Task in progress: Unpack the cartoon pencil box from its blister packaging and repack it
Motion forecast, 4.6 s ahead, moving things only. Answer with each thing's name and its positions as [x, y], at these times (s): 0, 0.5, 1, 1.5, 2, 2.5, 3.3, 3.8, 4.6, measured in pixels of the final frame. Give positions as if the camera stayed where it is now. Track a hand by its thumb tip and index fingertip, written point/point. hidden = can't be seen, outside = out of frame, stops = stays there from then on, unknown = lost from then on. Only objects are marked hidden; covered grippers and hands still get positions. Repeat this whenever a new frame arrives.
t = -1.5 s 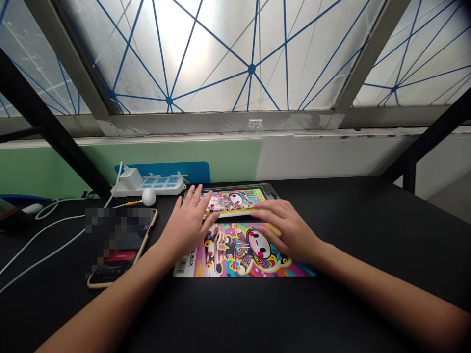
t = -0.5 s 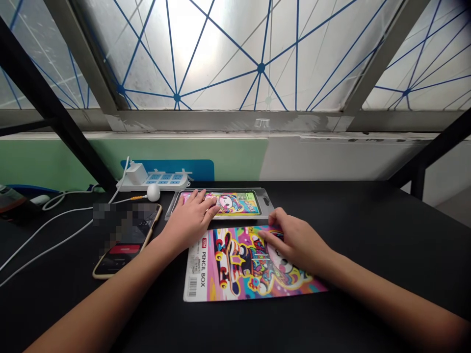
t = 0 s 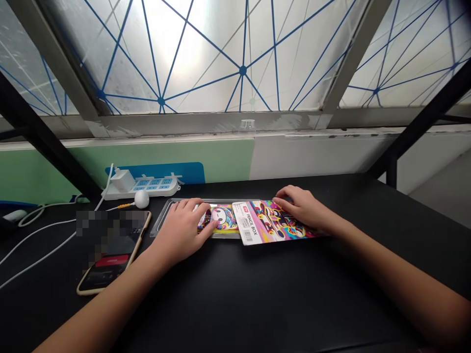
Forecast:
colorful cartoon backing card: [281, 221] [301, 225] [311, 221] [296, 232] [304, 221] [263, 221] [244, 218] [243, 218] [235, 234]
clear plastic blister tray: [210, 219] [215, 225] [218, 224] [222, 232] [246, 222] [200, 224] hidden hidden [234, 219]
green cartoon pencil box: [210, 218] [217, 224] [219, 224] [223, 231] [241, 221] [200, 222] hidden hidden [234, 219]
left hand: [216, 221]/[211, 213] [219, 227]/[215, 214] [220, 228]/[216, 213] [229, 230]/[231, 222] [184, 195]/[193, 189] [168, 194]/[186, 186] [193, 206]/[179, 191] [190, 196]/[183, 193] [198, 199]/[198, 210]
right hand: [275, 198]/[278, 202] [275, 207]/[279, 210] [283, 205]/[288, 207] [265, 209]/[270, 214] [280, 212]/[278, 201] [228, 216]/[232, 199] [270, 201]/[270, 204] [266, 203]/[274, 197] unknown

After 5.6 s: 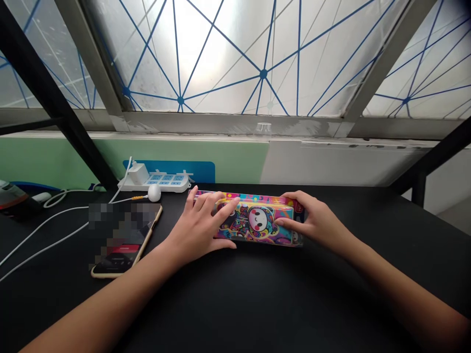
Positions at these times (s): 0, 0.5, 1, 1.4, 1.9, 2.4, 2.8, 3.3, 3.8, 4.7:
colorful cartoon backing card: [249, 199] [238, 210] [237, 215] [239, 215] [267, 217] [269, 216] [288, 219] [293, 221] [306, 216] [258, 275]
clear plastic blister tray: [249, 221] [241, 223] hidden hidden hidden hidden hidden [225, 220] [231, 216] [233, 207]
green cartoon pencil box: [249, 221] [242, 221] hidden hidden hidden hidden hidden [224, 218] [230, 212] [232, 205]
left hand: [232, 239]/[237, 199] [222, 227]/[225, 214] [235, 240]/[225, 203] [233, 239]/[220, 202] stops
right hand: [276, 219]/[280, 200] [272, 230]/[270, 217] [254, 246]/[244, 217] [259, 254]/[246, 222] [265, 240]/[257, 205] [267, 255]/[251, 223] [276, 230]/[269, 218] [264, 246]/[247, 225] [283, 230]/[266, 225] [214, 318]/[200, 287]

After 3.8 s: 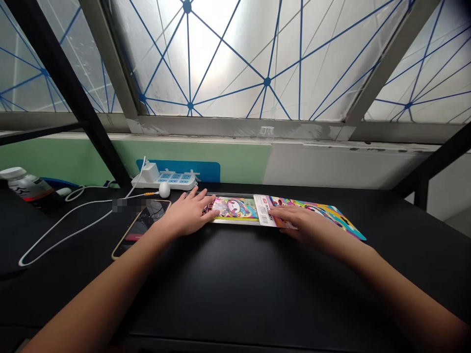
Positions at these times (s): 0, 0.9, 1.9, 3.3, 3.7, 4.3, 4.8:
colorful cartoon backing card: [305, 215] [260, 264] [248, 243] [248, 250] stops
clear plastic blister tray: [235, 210] [238, 202] [242, 206] [242, 202] [241, 208] stops
green cartoon pencil box: [234, 209] [236, 203] [240, 207] [241, 204] [237, 204] [243, 238] [245, 240]
left hand: [220, 212]/[215, 198] [219, 205]/[218, 194] [217, 220]/[221, 199] [222, 210]/[219, 192] [215, 202]/[213, 181] [213, 255]/[218, 228] [211, 260]/[202, 214]
right hand: [284, 226]/[267, 221] [220, 297]/[207, 272] [214, 260]/[202, 244] [253, 209]/[254, 196] [255, 207]/[257, 195] [283, 249]/[270, 244] [281, 253]/[277, 232]

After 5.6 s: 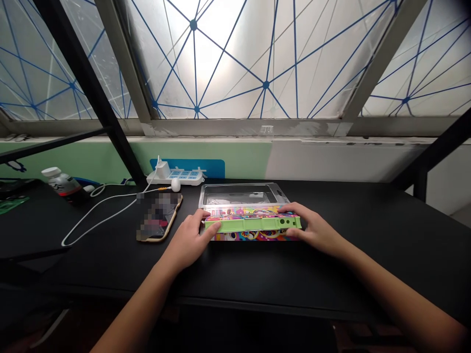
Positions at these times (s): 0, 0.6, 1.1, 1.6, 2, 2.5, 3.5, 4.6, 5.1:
colorful cartoon backing card: [250, 236] [250, 236] [250, 236] [250, 236] [250, 236] [250, 236] [250, 236] [261, 226] [267, 237]
clear plastic blister tray: [243, 194] [243, 194] [243, 194] [243, 194] [243, 194] [243, 194] [243, 194] [238, 187] [236, 186]
green cartoon pencil box: [252, 220] [251, 221] [247, 222] [246, 221] [249, 229] [248, 221] [240, 189] [236, 192] [233, 191]
left hand: [217, 222]/[212, 219] [219, 227]/[213, 216] [224, 242]/[210, 203] [216, 225]/[221, 214] [218, 237]/[211, 210] [204, 221]/[210, 207] [223, 195]/[211, 177] [223, 200]/[223, 191] [227, 199]/[226, 189]
right hand: [286, 227]/[279, 214] [277, 213]/[280, 213] [244, 213]/[247, 214] [245, 206]/[243, 206] [286, 256]/[274, 234] [290, 226]/[282, 209] [267, 194]/[265, 182] [253, 242]/[244, 220] [253, 218]/[260, 218]

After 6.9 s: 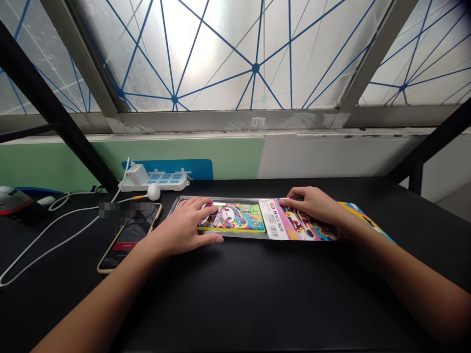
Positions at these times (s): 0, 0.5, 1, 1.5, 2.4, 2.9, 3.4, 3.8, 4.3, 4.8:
colorful cartoon backing card: [322, 220] [307, 228] [309, 226] [293, 224] [255, 224] [249, 223] [244, 217] [241, 218] [241, 223] [243, 238]
clear plastic blister tray: [223, 218] [229, 226] [242, 222] [226, 221] hidden hidden [243, 199] [239, 203] [240, 213] [239, 218]
green cartoon pencil box: [223, 217] [229, 225] [234, 222] [221, 220] hidden hidden [243, 199] [239, 204] [240, 213] [238, 218]
left hand: [221, 237]/[220, 209] [233, 250]/[232, 217] [198, 190]/[207, 185] [182, 190]/[199, 180] [224, 222]/[226, 212] [221, 224]/[221, 200] [214, 212]/[215, 201] [214, 214]/[215, 209] [219, 222]/[216, 215] [223, 235]/[226, 209]
right hand: [278, 202]/[289, 207] [268, 207]/[278, 213] [279, 207]/[285, 207] [251, 205]/[250, 196] [249, 211]/[248, 204] [260, 207]/[263, 202] [262, 211]/[266, 205] [261, 217]/[263, 216] [256, 228]/[259, 215] [247, 238]/[243, 212]

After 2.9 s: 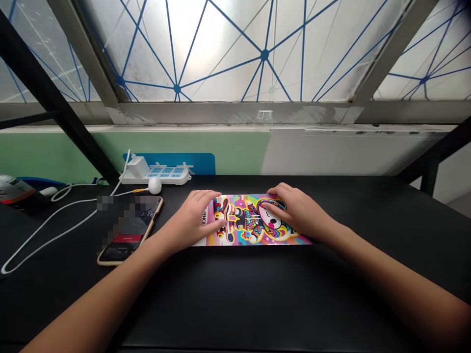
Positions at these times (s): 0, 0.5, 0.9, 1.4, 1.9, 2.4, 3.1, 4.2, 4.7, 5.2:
colorful cartoon backing card: [252, 220] [247, 213] [243, 215] [243, 219] [244, 235] [246, 235] [242, 187] [242, 197] [246, 203] [248, 204]
clear plastic blister tray: hidden [247, 195] [243, 199] [243, 209] [242, 215] [245, 213] [242, 209] [242, 206] hidden hidden
green cartoon pencil box: hidden [247, 195] [243, 200] [243, 210] [240, 215] [244, 213] [242, 209] [242, 205] hidden hidden
left hand: [223, 220]/[224, 196] [216, 207]/[218, 196] [216, 210]/[217, 205] [221, 218]/[218, 211] [224, 231]/[228, 205] [223, 229]/[220, 197] [213, 220]/[222, 191] [215, 207]/[217, 196] [221, 217]/[223, 211] [218, 217]/[215, 190]
right hand: [263, 204]/[267, 199] [266, 208]/[271, 202] [265, 214]/[268, 214] [260, 226]/[264, 212] [249, 235]/[245, 208] [263, 233]/[258, 198] [260, 224]/[260, 187] [262, 213]/[261, 199] [255, 224]/[252, 209] [250, 239]/[240, 207]

